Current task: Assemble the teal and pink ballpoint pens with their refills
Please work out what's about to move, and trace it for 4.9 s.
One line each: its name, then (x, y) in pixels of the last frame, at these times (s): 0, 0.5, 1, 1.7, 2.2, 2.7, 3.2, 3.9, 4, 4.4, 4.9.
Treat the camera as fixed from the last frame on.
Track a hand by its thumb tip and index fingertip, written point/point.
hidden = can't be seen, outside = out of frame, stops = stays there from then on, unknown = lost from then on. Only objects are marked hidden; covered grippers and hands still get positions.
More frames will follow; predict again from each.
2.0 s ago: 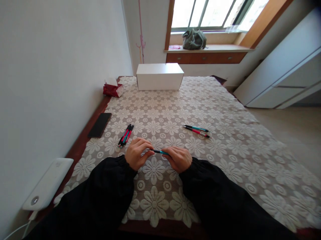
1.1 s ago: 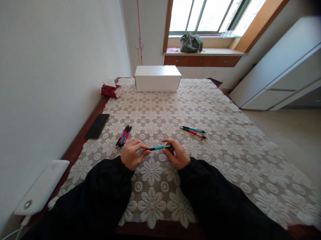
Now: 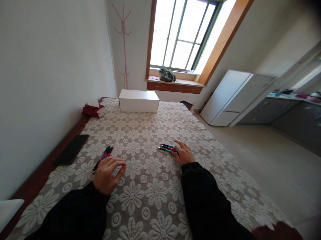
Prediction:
pink ballpoint pen barrel: hidden hidden hidden hidden (107, 157) (136, 181) (148, 174) (144, 175) (142, 176) (139, 179) (140, 182)
black pen grip section: hidden hidden hidden hidden hidden (148, 175) (145, 165) (137, 173) (135, 174) (135, 179) (133, 181)
left hand: (125, 166)/(126, 166) (124, 166)/(125, 166) (116, 162)/(116, 155) (111, 160)/(117, 155) (110, 156)/(114, 152) (136, 185)/(132, 184) (128, 175)/(133, 165) (127, 174)/(132, 162) (133, 181)/(136, 171) (134, 180)/(131, 183) (135, 183)/(133, 181)
right hand: (173, 152)/(172, 152) (172, 150)/(169, 146) (176, 153)/(167, 147) (172, 150)/(168, 144) (171, 149)/(167, 142) (139, 179)/(133, 175) (145, 171)/(143, 174) (143, 175)/(141, 175) (142, 177)/(139, 176) (139, 180)/(140, 180) (141, 182)/(144, 186)

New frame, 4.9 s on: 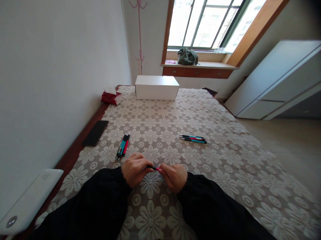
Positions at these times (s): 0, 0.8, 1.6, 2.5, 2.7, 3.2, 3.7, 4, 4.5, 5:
pink ballpoint pen barrel: (159, 169) (157, 170) (159, 168) (161, 163) (165, 162) (166, 160) stops
black pen grip section: (151, 167) (148, 169) (151, 167) (151, 163) (149, 162) (149, 164) (148, 159) (147, 159) stops
left hand: (154, 169)/(152, 167) (155, 171)/(152, 167) (153, 168)/(150, 170) (152, 166)/(154, 165) (151, 164)/(151, 164) (152, 167)/(153, 165) (146, 160)/(150, 160) (145, 160)/(149, 160) (146, 159)/(149, 158) (148, 159)/(148, 158)
right hand: (159, 169)/(161, 174) (157, 170)/(158, 171) (157, 168)/(157, 169) (162, 164)/(160, 165) (166, 162)/(163, 163) (161, 166)/(159, 163) (167, 158)/(166, 160) (168, 157)/(166, 159) (168, 157)/(166, 159) (167, 159)/(165, 161)

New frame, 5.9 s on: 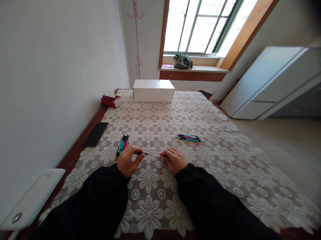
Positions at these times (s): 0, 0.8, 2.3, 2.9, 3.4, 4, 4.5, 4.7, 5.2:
thin white pen refill: (154, 155) (155, 160) (158, 162) (158, 162) (158, 162) (158, 162) (157, 164) (157, 166) (153, 167)
left hand: (142, 155)/(142, 154) (139, 155)/(146, 157) (140, 159)/(145, 158) (143, 155)/(146, 157) (141, 155)/(145, 157) (143, 157)/(146, 159) (149, 167)/(153, 161) (151, 168)/(151, 165) (153, 168)/(153, 161)
right hand: (164, 156)/(162, 158) (162, 160)/(161, 161) (165, 154)/(164, 154) (166, 156)/(159, 156) (167, 155)/(163, 155) (161, 159)/(159, 159) (160, 160)/(160, 160) (159, 160)/(159, 161) (156, 163)/(156, 164)

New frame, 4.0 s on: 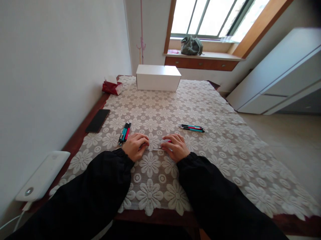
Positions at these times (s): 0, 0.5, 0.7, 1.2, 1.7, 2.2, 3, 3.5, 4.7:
pink ballpoint pen barrel: (169, 141) hidden hidden hidden (167, 143) (159, 149) (161, 153) (167, 146) (167, 142)
left hand: (145, 145)/(148, 147) (151, 154)/(155, 149) (153, 155)/(153, 153) (155, 155)/(155, 149) (153, 149)/(152, 150) (153, 149)/(152, 149) (154, 154)/(152, 150) (142, 150)/(152, 148) (143, 147)/(150, 143)
right hand: (163, 147)/(161, 148) (161, 149)/(162, 148) (161, 149)/(161, 149) (158, 151)/(158, 152) (169, 142)/(165, 141) (161, 150)/(158, 149) (162, 153)/(157, 152) (169, 143)/(170, 135) (168, 145)/(165, 139)

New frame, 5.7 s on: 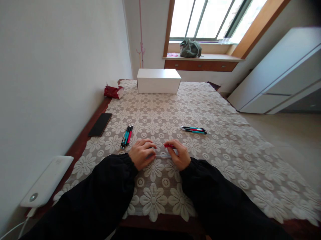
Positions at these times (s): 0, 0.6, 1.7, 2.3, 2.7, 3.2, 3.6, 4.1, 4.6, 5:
pink ballpoint pen barrel: (168, 145) (173, 141) (171, 142) (170, 144) (163, 148) stops
thin white pen refill: (162, 157) (161, 144) (161, 145) (160, 144) (158, 147) (158, 148) (159, 147) (160, 150) stops
left hand: (155, 155)/(155, 156) (150, 147)/(150, 148) (148, 147)/(150, 147) (147, 146)/(150, 146) (151, 148)/(153, 149) (150, 147)/(152, 149) (151, 147)/(152, 147) (153, 150)/(151, 149) stops
right hand: (169, 147)/(165, 147) (174, 144)/(170, 143) (172, 145)/(168, 144) (172, 145)/(167, 144) (165, 150)/(160, 149) (165, 151)/(160, 150) (164, 151)/(161, 149) (164, 151)/(162, 151) stops

